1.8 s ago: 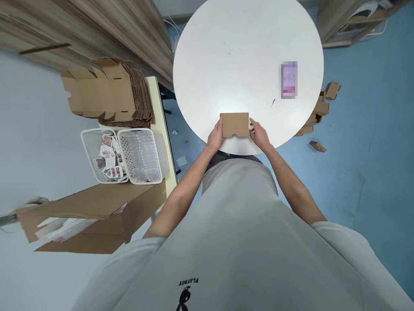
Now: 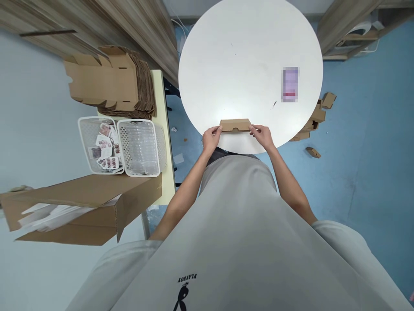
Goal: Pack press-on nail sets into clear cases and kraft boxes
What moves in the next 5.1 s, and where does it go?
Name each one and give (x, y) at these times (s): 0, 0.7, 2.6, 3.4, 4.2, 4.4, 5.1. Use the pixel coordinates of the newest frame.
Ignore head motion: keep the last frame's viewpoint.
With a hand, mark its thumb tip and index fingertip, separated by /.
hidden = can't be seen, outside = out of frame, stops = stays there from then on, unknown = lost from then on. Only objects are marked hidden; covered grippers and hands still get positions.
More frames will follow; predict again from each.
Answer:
small folded kraft box: (235, 125) (235, 132) (275, 154) (360, 129) (373, 109) (375, 105) hidden
left hand: (221, 127)/(222, 128) (223, 131)/(221, 132) (282, 171)/(279, 162) unknown
right hand: (248, 125)/(247, 128) (246, 129)/(248, 132) (265, 155)/(261, 159) (341, 141)/(335, 134) unknown

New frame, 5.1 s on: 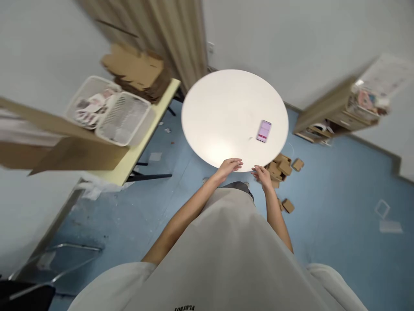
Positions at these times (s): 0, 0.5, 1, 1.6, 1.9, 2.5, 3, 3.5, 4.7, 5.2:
clear hinged plastic case: hidden hidden hidden (110, 135) (118, 127) (92, 109) (65, 97) (41, 84) (45, 79) (52, 70)
left hand: (241, 161)/(242, 161) (163, 145)/(166, 142) (128, 136)/(121, 132) (131, 138)/(119, 136) (131, 127)/(113, 125) (109, 108)/(103, 107) (88, 97)/(75, 93) (78, 91)/(57, 87) (70, 100)/(81, 102) (104, 92)/(88, 81)
right hand: (254, 165)/(254, 166) (171, 138)/(176, 139) (130, 116)/(139, 121) (126, 110)/(135, 116) (112, 110)/(124, 115) (94, 107)/(111, 112) (75, 97)/(94, 103) (55, 82)/(71, 92) (60, 71)/(87, 91) unknown

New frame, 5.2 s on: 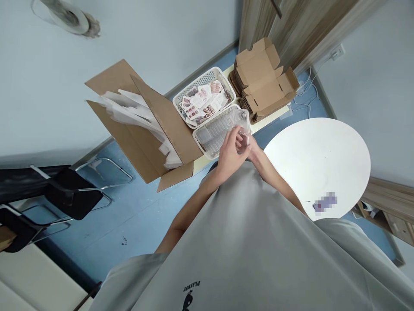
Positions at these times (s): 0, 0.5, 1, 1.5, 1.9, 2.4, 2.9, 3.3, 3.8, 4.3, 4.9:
clear hinged plastic case: (243, 138) (257, 135) (273, 162) (274, 162) stops
press-on nail card: hidden hidden hidden hidden hidden hidden hidden hidden (211, 103) (213, 99) (235, 144)
left hand: (250, 145)/(242, 125) (255, 144)/(255, 133) (262, 147)/(264, 138) (251, 140)/(251, 133) (227, 141)/(226, 133) (223, 143)/(221, 135) (224, 140)/(223, 132) (216, 137)/(214, 130) (210, 139)/(208, 132) (214, 137)/(212, 132) (228, 147)/(232, 148)

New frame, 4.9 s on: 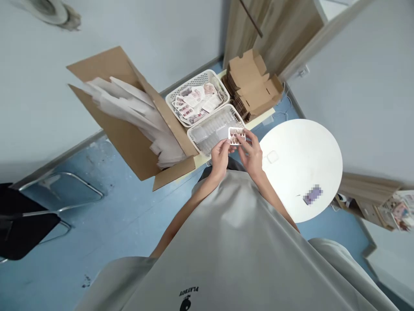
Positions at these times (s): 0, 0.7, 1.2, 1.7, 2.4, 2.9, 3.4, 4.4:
press-on nail card: (237, 136) (287, 172) (307, 198) (302, 198) (303, 196) (297, 193) (305, 194) (303, 196)
left hand: (231, 138)/(233, 141) (285, 174)/(281, 174) (309, 209)/(303, 194) (300, 202)/(290, 193) (307, 211)/(300, 201) (296, 195)/(288, 192) (302, 205)/(299, 197) (300, 203)/(294, 197)
right hand: (239, 146)/(234, 135) (286, 180)/(284, 169) (314, 203)/(302, 192) (312, 204)/(298, 195) (307, 203)/(299, 194) (307, 199)/(298, 190) (303, 201)/(298, 192) (305, 202)/(300, 192)

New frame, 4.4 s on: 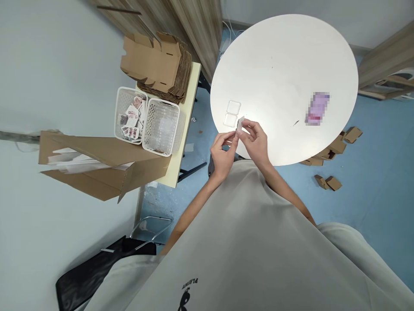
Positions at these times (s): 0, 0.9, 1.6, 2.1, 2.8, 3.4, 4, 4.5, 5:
clear hinged plastic case: (232, 117) (232, 117) (232, 117) (232, 117) (231, 125) (235, 136) stops
press-on nail card: (240, 125) (238, 131) (232, 127) (230, 120) (231, 129) (236, 139) (238, 133) stops
left hand: (238, 136)/(237, 134) (231, 132)/(231, 130) (226, 126)/(226, 123) (222, 122)/(222, 116) (228, 128)/(226, 120) (230, 135)/(230, 130) (235, 134)/(230, 124) (239, 138)/(237, 146) (238, 137)/(236, 145)
right hand: (238, 131)/(240, 123) (239, 131)/(238, 130) (232, 125)/(237, 126) (232, 121)/(233, 120) (235, 126)/(236, 125) (240, 133)/(241, 129) (239, 135)/(240, 139) (241, 137)/(244, 144) (240, 137)/(242, 143)

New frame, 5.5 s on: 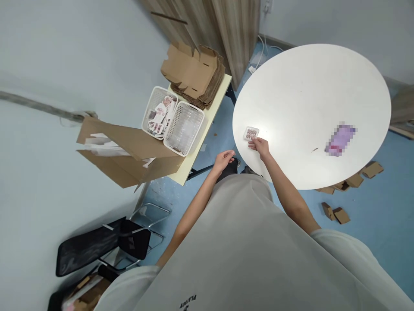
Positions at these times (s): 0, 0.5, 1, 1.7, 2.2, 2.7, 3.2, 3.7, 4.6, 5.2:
long white foam wrap strip: hidden hidden hidden (121, 153) (101, 160) (79, 159) (186, 163) (289, 132) (287, 150) (281, 135)
left hand: (235, 150)/(235, 153) (211, 162)/(213, 161) (172, 158)/(179, 150) (110, 193)/(116, 180) (110, 192)/(114, 179) (109, 179)/(115, 164) (165, 168)/(168, 158) (233, 139)/(231, 130) (252, 140)/(248, 138) (260, 107)/(257, 111)
right hand: (250, 135)/(252, 141) (247, 130)/(250, 132) (212, 123)/(219, 121) (133, 158)/(135, 153) (100, 155)/(109, 151) (30, 170)/(61, 155) (240, 183)/(257, 172) (353, 129)/(362, 123) (332, 142)/(331, 143) (314, 157)/(311, 160)

